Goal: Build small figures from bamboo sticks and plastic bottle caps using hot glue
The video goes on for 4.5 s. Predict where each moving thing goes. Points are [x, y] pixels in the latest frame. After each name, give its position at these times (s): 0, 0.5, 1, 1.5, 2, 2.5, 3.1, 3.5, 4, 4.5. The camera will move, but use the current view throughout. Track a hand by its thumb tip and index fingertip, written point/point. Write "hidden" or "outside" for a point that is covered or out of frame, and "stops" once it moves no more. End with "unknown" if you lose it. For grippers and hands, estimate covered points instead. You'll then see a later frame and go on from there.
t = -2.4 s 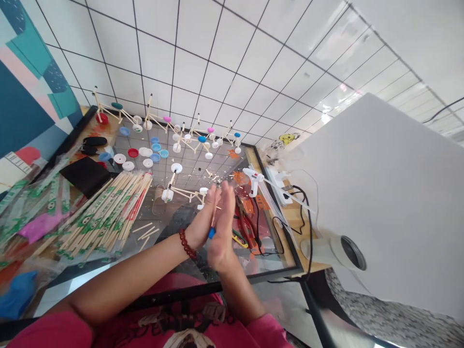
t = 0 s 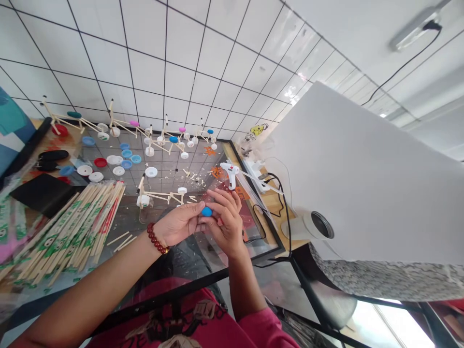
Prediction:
small blue clay ball: [207, 212] [181, 213] [175, 218] [180, 218] [179, 221] [177, 219] [178, 217] [179, 216] [176, 215] [178, 220]
left hand: [209, 202]/[207, 210] [179, 206]/[179, 213] [181, 219]/[181, 218] [177, 214]/[177, 219] [181, 219]/[176, 221] [177, 217]/[175, 219] [178, 217]/[174, 218] [183, 219]/[178, 218] [178, 214]/[175, 219] [181, 222]/[175, 217]
right hand: [203, 213]/[203, 207] [178, 217]/[177, 210] [178, 222]/[171, 217] [174, 223]/[174, 215] [175, 223]/[171, 216] [176, 223]/[170, 217] [173, 221]/[168, 214] [175, 218]/[170, 212] [174, 218]/[170, 211] [175, 228]/[171, 211]

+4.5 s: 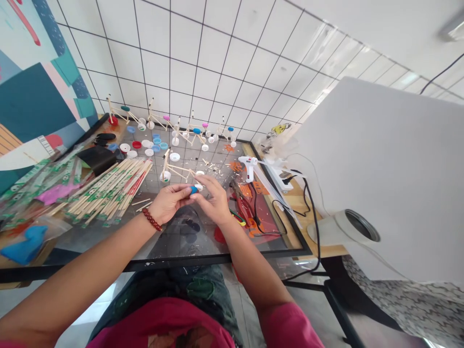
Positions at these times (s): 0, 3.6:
small blue clay ball: [194, 189] [211, 155]
right hand: [190, 194]/[189, 181] [228, 127]/[229, 97]

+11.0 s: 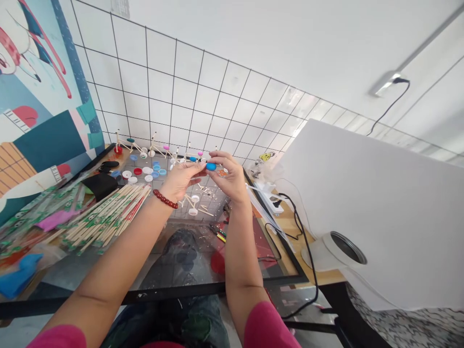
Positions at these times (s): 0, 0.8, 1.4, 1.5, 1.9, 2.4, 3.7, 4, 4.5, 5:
left hand: [213, 160]/[205, 166] [209, 162]/[202, 166] [213, 165]/[206, 167] [215, 168]/[205, 167] [215, 169]/[205, 168] [215, 169]/[206, 170] [211, 173]/[202, 161] [212, 171]/[200, 164] [206, 166]/[199, 160] [207, 165]/[201, 160]
right hand: [206, 169]/[205, 164] [203, 173]/[204, 164] [203, 170]/[202, 165] [203, 171]/[202, 166] [202, 172]/[201, 166] [202, 173]/[201, 166] [200, 173]/[201, 164] [198, 174]/[200, 163] [199, 169]/[202, 161] [199, 167]/[200, 162]

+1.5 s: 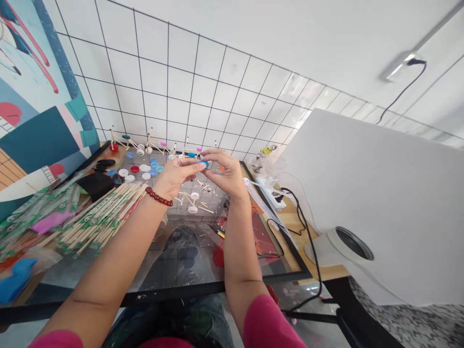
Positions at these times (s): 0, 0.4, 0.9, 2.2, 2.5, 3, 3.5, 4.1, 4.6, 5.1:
small blue clay ball: [205, 164] [204, 165] [205, 165] [205, 163] [205, 164] [204, 161] [203, 161] [197, 164] [196, 163] [203, 161]
left hand: [213, 165]/[202, 164] [213, 166]/[203, 165] [213, 166]/[203, 166] [209, 170]/[198, 158] [209, 169]/[197, 161] [203, 163]/[196, 156] [204, 162]/[198, 157] [211, 170]/[201, 163] [207, 165]/[200, 163] [198, 154]/[194, 156]

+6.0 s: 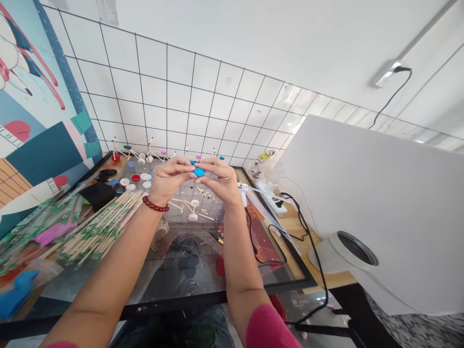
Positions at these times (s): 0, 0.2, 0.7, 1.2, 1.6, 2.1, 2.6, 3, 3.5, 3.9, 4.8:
small blue clay ball: [199, 172] [199, 172] [197, 172] [200, 170] [199, 170] [195, 163] [193, 162] [198, 169] [200, 168] [202, 167] [202, 172]
left hand: [202, 176]/[189, 169] [203, 176]/[190, 168] [200, 177]/[192, 167] [198, 175]/[190, 168] [201, 171]/[195, 165] [199, 165]/[192, 161] [196, 164]/[190, 160] [200, 168]/[195, 165] [201, 171]/[192, 165] [197, 164]/[195, 162] [206, 165]/[200, 172]
right hand: [189, 178]/[191, 168] [190, 176]/[191, 169] [190, 177]/[191, 169] [192, 175]/[194, 166] [194, 173]/[193, 166] [187, 182]/[189, 155] [182, 185]/[186, 155] [192, 175]/[192, 164] [193, 173]/[195, 165] [194, 172]/[197, 164] [197, 176]/[195, 171]

